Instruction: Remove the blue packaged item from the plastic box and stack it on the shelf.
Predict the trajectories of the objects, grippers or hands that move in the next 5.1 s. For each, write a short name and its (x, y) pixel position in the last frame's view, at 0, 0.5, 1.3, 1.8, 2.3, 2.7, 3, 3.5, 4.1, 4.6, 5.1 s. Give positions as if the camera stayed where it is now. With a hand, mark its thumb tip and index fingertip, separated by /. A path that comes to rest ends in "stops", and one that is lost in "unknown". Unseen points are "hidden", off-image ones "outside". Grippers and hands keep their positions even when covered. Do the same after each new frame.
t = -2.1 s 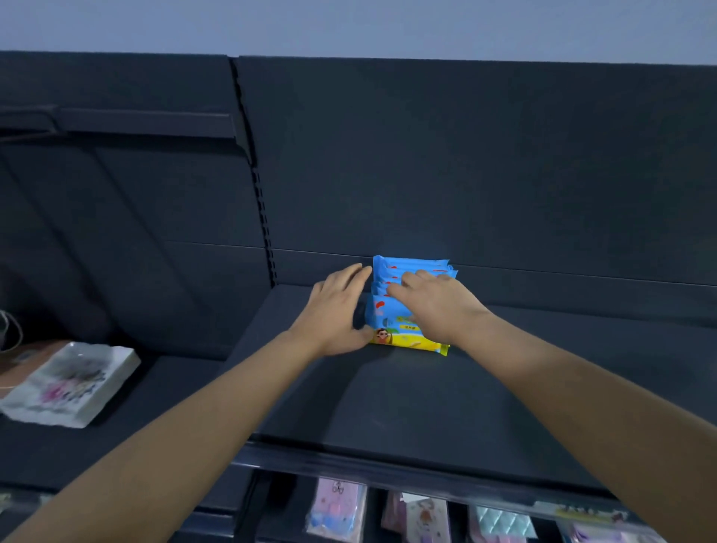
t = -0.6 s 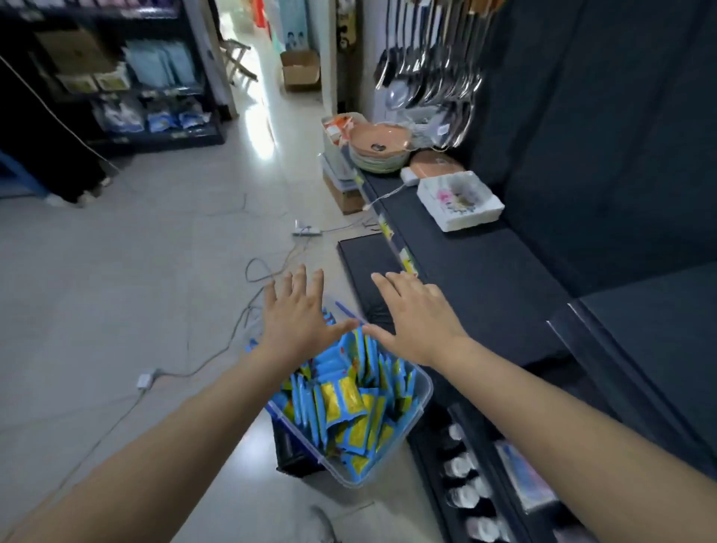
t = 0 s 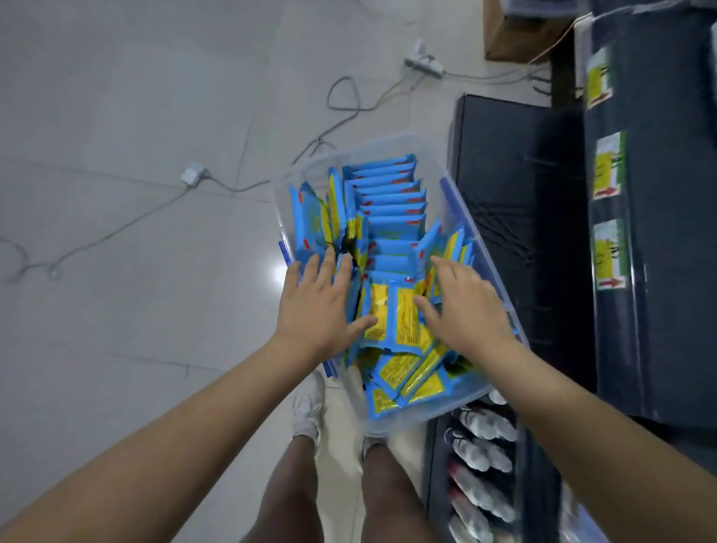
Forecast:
blue and yellow wipes pack: hidden hidden (380, 273) (446, 246) (469, 273) (504, 252) outside hidden hidden hidden hidden
blue and yellow wipes pack: hidden hidden hidden hidden (401, 257) (407, 220) (482, 24) hidden hidden hidden hidden
left hand: (379, 309)/(347, 245) (381, 310)/(335, 262) (372, 277)/(358, 243) (395, 270)/(403, 255) (393, 269)/(395, 270) (397, 210)/(408, 201) (470, 14)/outside unknown
right hand: (416, 292)/(435, 253) (383, 269)/(375, 265) (392, 277)/(394, 269) (448, 230)/(450, 221) (458, 258)/(457, 234) (480, 241)/(459, 207) (611, 107)/(581, 35) unknown

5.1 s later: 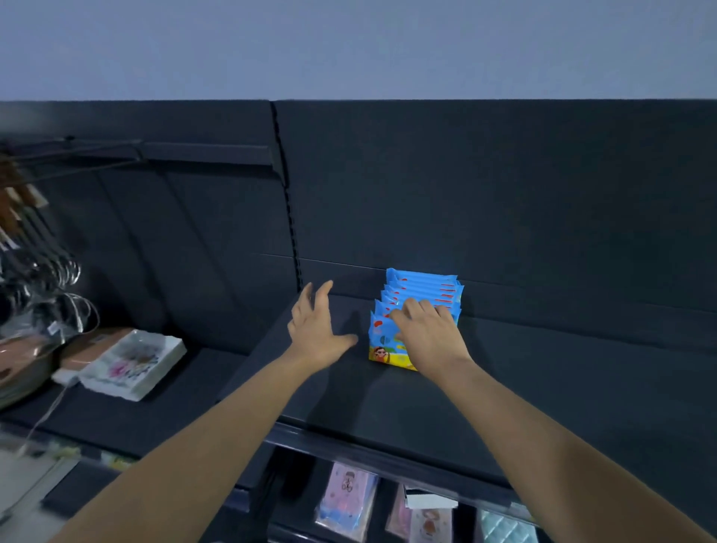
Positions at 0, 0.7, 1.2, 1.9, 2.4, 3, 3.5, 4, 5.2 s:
blue and yellow wipes pack: (406, 340) (393, 360) hidden hidden hidden hidden hidden hidden hidden
left hand: (357, 335)/(330, 279) (223, 385)/(186, 320) outside outside outside outside outside outside outside
right hand: (407, 336)/(394, 312) (237, 368)/(256, 294) outside outside outside outside outside outside (20, 542)/outside

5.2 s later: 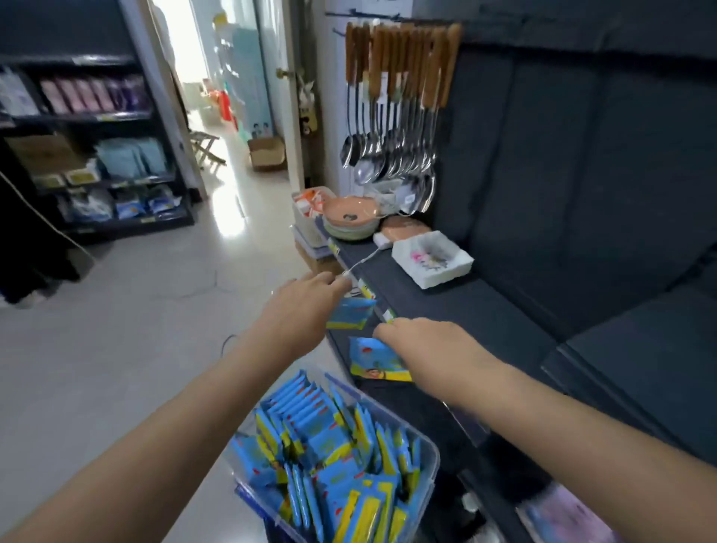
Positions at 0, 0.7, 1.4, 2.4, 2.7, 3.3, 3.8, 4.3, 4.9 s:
blue and yellow wipes pack: (350, 311) outside outside hidden hidden hidden hidden hidden hidden
blue and yellow wipes pack: (383, 360) outside outside outside outside hidden hidden hidden hidden
blue and yellow wipes pack: (337, 504) (337, 504) (337, 504) (337, 504) (337, 504) (337, 504) (363, 503) (332, 506) (313, 446)
blue and yellow wipes pack: hidden hidden hidden hidden hidden hidden (382, 495) (368, 516) (359, 474)
left hand: (322, 308)/(345, 285) outside outside outside (612, 333)/(536, 273) (309, 446)/(267, 440) (384, 542)/(355, 499) (329, 496)/(321, 483) (303, 446)/(301, 423)
right hand: (412, 345)/(378, 329) outside outside outside (668, 364)/(693, 261) (392, 461)/(381, 451) (396, 475)/(367, 460) (392, 513)/(361, 511) (366, 467)/(353, 461)

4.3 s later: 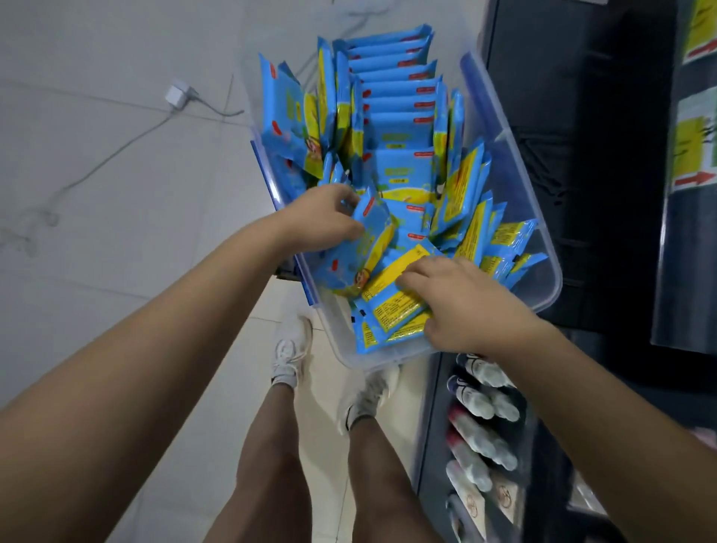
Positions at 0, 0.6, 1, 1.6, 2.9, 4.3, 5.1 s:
blue and yellow wipes pack: (356, 246) (367, 111) hidden hidden hidden hidden hidden
blue and yellow wipes pack: (398, 289) (424, 238) hidden hidden hidden hidden hidden
blue and yellow wipes pack: hidden hidden hidden hidden hidden (382, 273) (391, 234)
left hand: (361, 232)/(361, 211) (351, 116)/(372, 73) unknown
right hand: (430, 309)/(393, 276) (446, 237)/(428, 212) unknown

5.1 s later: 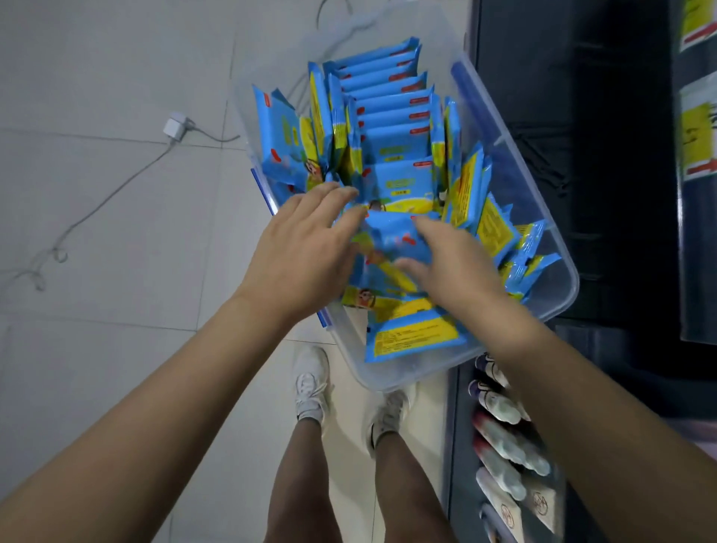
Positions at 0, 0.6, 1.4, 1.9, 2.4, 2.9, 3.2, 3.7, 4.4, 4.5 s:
blue and yellow wipes pack: (398, 249) (441, 241) hidden hidden hidden hidden hidden hidden hidden hidden
blue and yellow wipes pack: (381, 289) (404, 285) hidden hidden hidden hidden hidden hidden hidden hidden
left hand: (351, 240)/(353, 210) (403, 287)/(402, 266) unknown
right hand: (396, 256)/(414, 243) (453, 250)/(453, 232) unknown

